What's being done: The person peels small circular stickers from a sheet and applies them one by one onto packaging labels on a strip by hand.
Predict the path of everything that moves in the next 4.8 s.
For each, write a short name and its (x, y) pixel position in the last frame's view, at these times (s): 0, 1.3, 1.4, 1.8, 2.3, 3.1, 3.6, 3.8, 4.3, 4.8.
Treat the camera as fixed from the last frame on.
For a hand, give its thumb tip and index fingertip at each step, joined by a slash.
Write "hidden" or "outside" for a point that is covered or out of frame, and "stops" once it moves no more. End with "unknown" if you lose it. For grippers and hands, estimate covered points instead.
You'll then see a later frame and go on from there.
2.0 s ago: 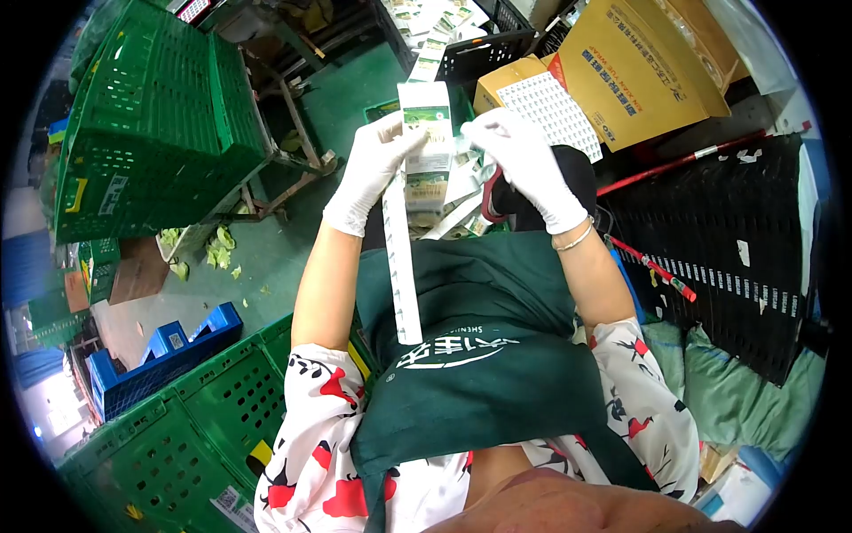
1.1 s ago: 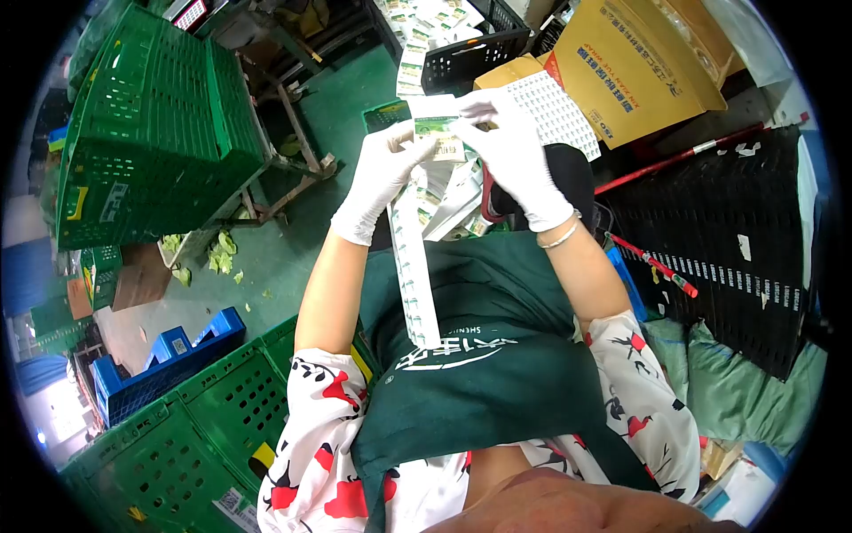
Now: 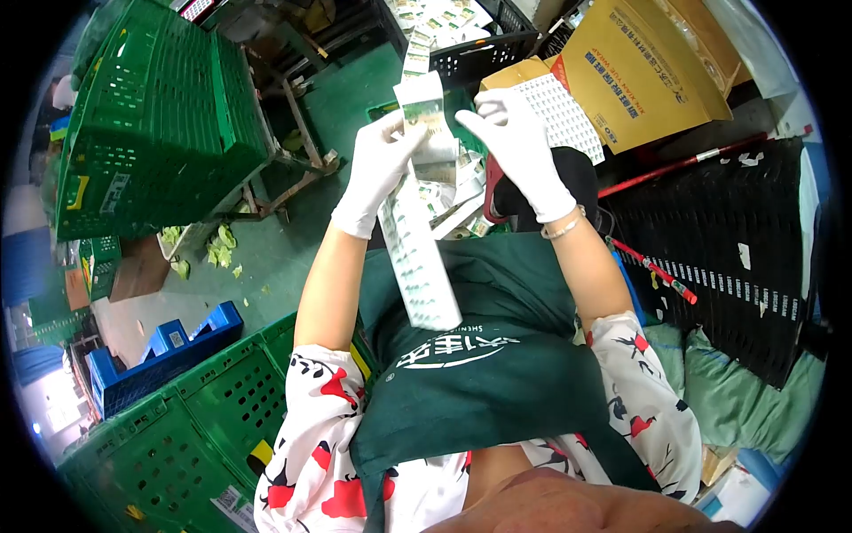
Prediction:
strip of green and white packaging labels: (426, 117) (420, 143) (424, 141) (432, 128) (427, 125) (349, 101) (358, 105) (352, 104) (349, 95) (343, 95)
folded sheet of small round stickers: (417, 253) (367, 253) (379, 252) (407, 263) (403, 255) (415, 176) (432, 192) (431, 185) (430, 180) (418, 183)
small round green sticker: hidden (441, 85) (447, 81) (475, 63) (462, 118) hidden hidden hidden hidden hidden
left hand: (427, 128)/(431, 117) (411, 128)/(426, 117) (415, 130)/(426, 120) (433, 146)/(440, 135) (430, 132)/(435, 125) (342, 100)/(341, 91) (344, 105)/(344, 96) (335, 104)/(335, 93) (335, 95)/(332, 85) (334, 96)/(333, 87)
right hand: (455, 131)/(478, 110) (438, 146)/(447, 85) (455, 140)/(460, 90) (453, 117)/(478, 71) (478, 121)/(471, 120) (456, 201)/(456, 172) (475, 176)/(471, 157) (481, 169)/(481, 166) (478, 150)/(466, 119) (504, 158)/(488, 137)

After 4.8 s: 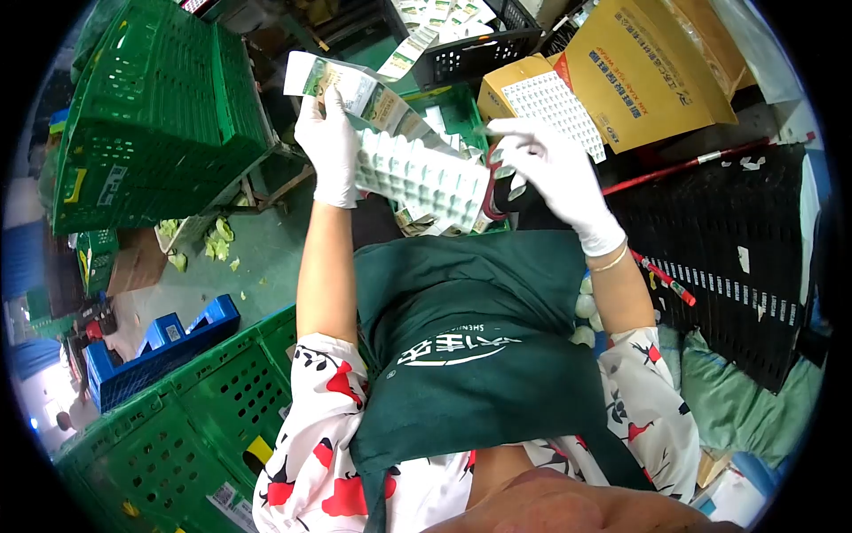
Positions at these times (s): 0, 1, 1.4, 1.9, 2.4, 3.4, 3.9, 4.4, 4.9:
strip of green and white packaging labels: (346, 88) (441, 116) (441, 121) (447, 121) (442, 118) (449, 128) (409, 93) (393, 83) (374, 82)
folded sheet of small round stickers: (421, 179) (415, 254) (390, 266) (410, 262) (404, 258) (407, 260) (438, 221) (443, 210) (430, 202)
left hand: (337, 89)/(336, 80) (442, 126)/(447, 111) (433, 130)/(441, 120) (449, 142)/(454, 126) (437, 132)/(443, 115) (451, 146)/(458, 130) (410, 104)/(408, 89) (391, 92)/(382, 73) (380, 92)/(379, 84)
right hand: (509, 155)/(493, 134) (481, 102)/(477, 116) (459, 132)/(463, 137) (455, 109)/(468, 95) (474, 129)/(474, 113) (468, 116)/(462, 90) (452, 185)/(454, 155) (446, 175)/(439, 140) (453, 184)/(438, 169)

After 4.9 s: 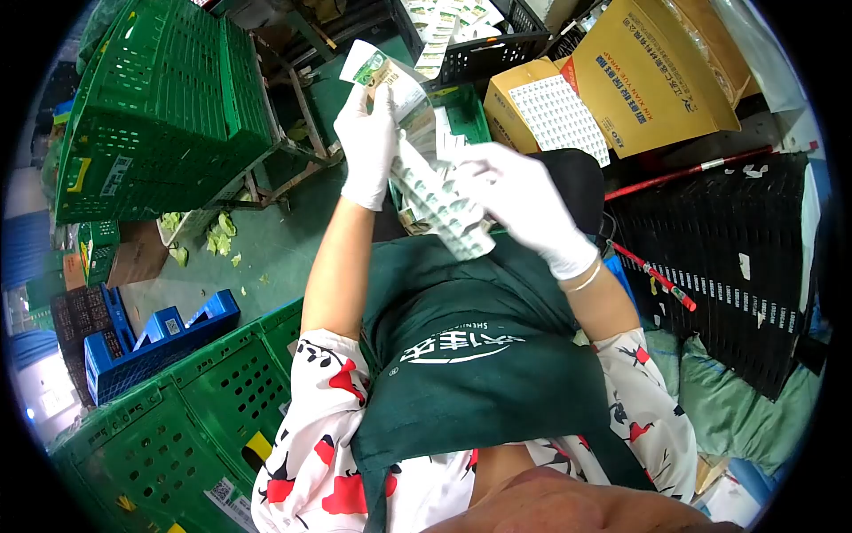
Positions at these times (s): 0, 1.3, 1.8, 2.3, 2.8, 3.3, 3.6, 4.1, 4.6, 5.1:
strip of green and white packaging labels: (387, 80) (452, 125) (464, 125) (447, 120) (456, 125) (465, 130) (446, 118) (433, 91) (450, 115) (449, 123)
folded sheet of small round stickers: (441, 200) (402, 254) (415, 260) (414, 252) (415, 260) (415, 262) (426, 247) (452, 228) (419, 248) (404, 259)
small round green sticker: hidden hidden hidden hidden hidden hidden hidden hidden (487, 80) (487, 119)
small round green sticker: hidden hidden hidden hidden hidden hidden hidden hidden (508, 57) (501, 92)
left hand: (393, 90)/(392, 82) (445, 128)/(453, 124) (457, 139)/(464, 127) (446, 129)/(451, 120) (453, 136)/(459, 123) (461, 144)/(467, 131) (445, 130)/(451, 119) (430, 105)/(432, 96) (441, 118)/(447, 105) (447, 132)/(453, 118)
right hand: (466, 183)/(450, 168) (470, 142)/(476, 148) (475, 114)/(491, 95) (486, 134)/(490, 121) (474, 138)/(478, 133) (480, 118)/(477, 94) (474, 130)/(492, 105) (441, 166)/(445, 155) (485, 102)/(498, 77) (508, 122)/(507, 95)

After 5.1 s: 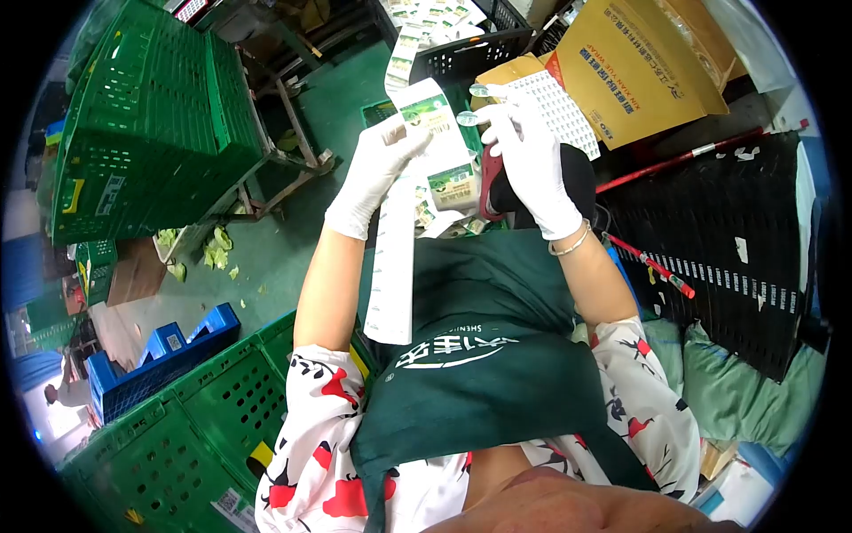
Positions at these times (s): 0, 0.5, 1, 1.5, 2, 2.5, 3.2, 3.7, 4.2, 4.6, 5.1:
strip of green and white packaging labels: (430, 125) (439, 129) (434, 125) (348, 98) (344, 96) (333, 92) (333, 92) (439, 132) (440, 127) stops
folded sheet of small round stickers: (393, 264) (396, 270) (398, 262) (415, 189) (436, 177) (435, 162) (424, 170) (381, 284) (410, 263) (391, 276) (406, 264)
small round green sticker: (479, 91) (457, 78) hidden hidden hidden hidden hidden hidden hidden hidden hidden
left hand: (429, 134)/(434, 121) (438, 143)/(444, 127) (439, 140)/(446, 124) (348, 100)/(350, 93) (334, 100)/(332, 90) (321, 96)/(316, 85) (326, 97)/(320, 86) (436, 149)/(443, 129) (438, 143)/(443, 123) (426, 136)/(435, 123) (432, 140)/(436, 119)
right hand: (488, 121)/(486, 93) (454, 124)/(469, 82) (458, 113)/(458, 112) (455, 201)/(457, 177) (480, 175)/(484, 141) (497, 143)/(499, 120) (494, 168)/(479, 153) (458, 121)/(471, 152) (476, 110)/(473, 121) (448, 143)/(450, 145) (453, 106)/(467, 92)

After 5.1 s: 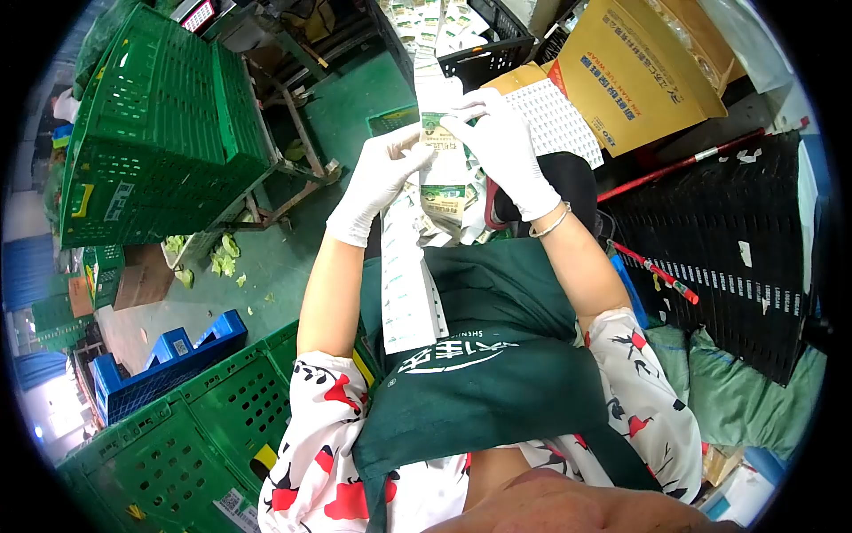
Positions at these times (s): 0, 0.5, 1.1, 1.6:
strip of green and white packaging labels: (442, 136) (423, 134) (421, 125) (437, 138)
left hand: (433, 152)/(437, 131) (423, 139)/(429, 126) (418, 135)/(423, 124) (435, 154)/(441, 140)
right hand: (453, 118)/(466, 104) (461, 138)/(465, 114) (454, 160)/(454, 150) (461, 112)/(476, 80)

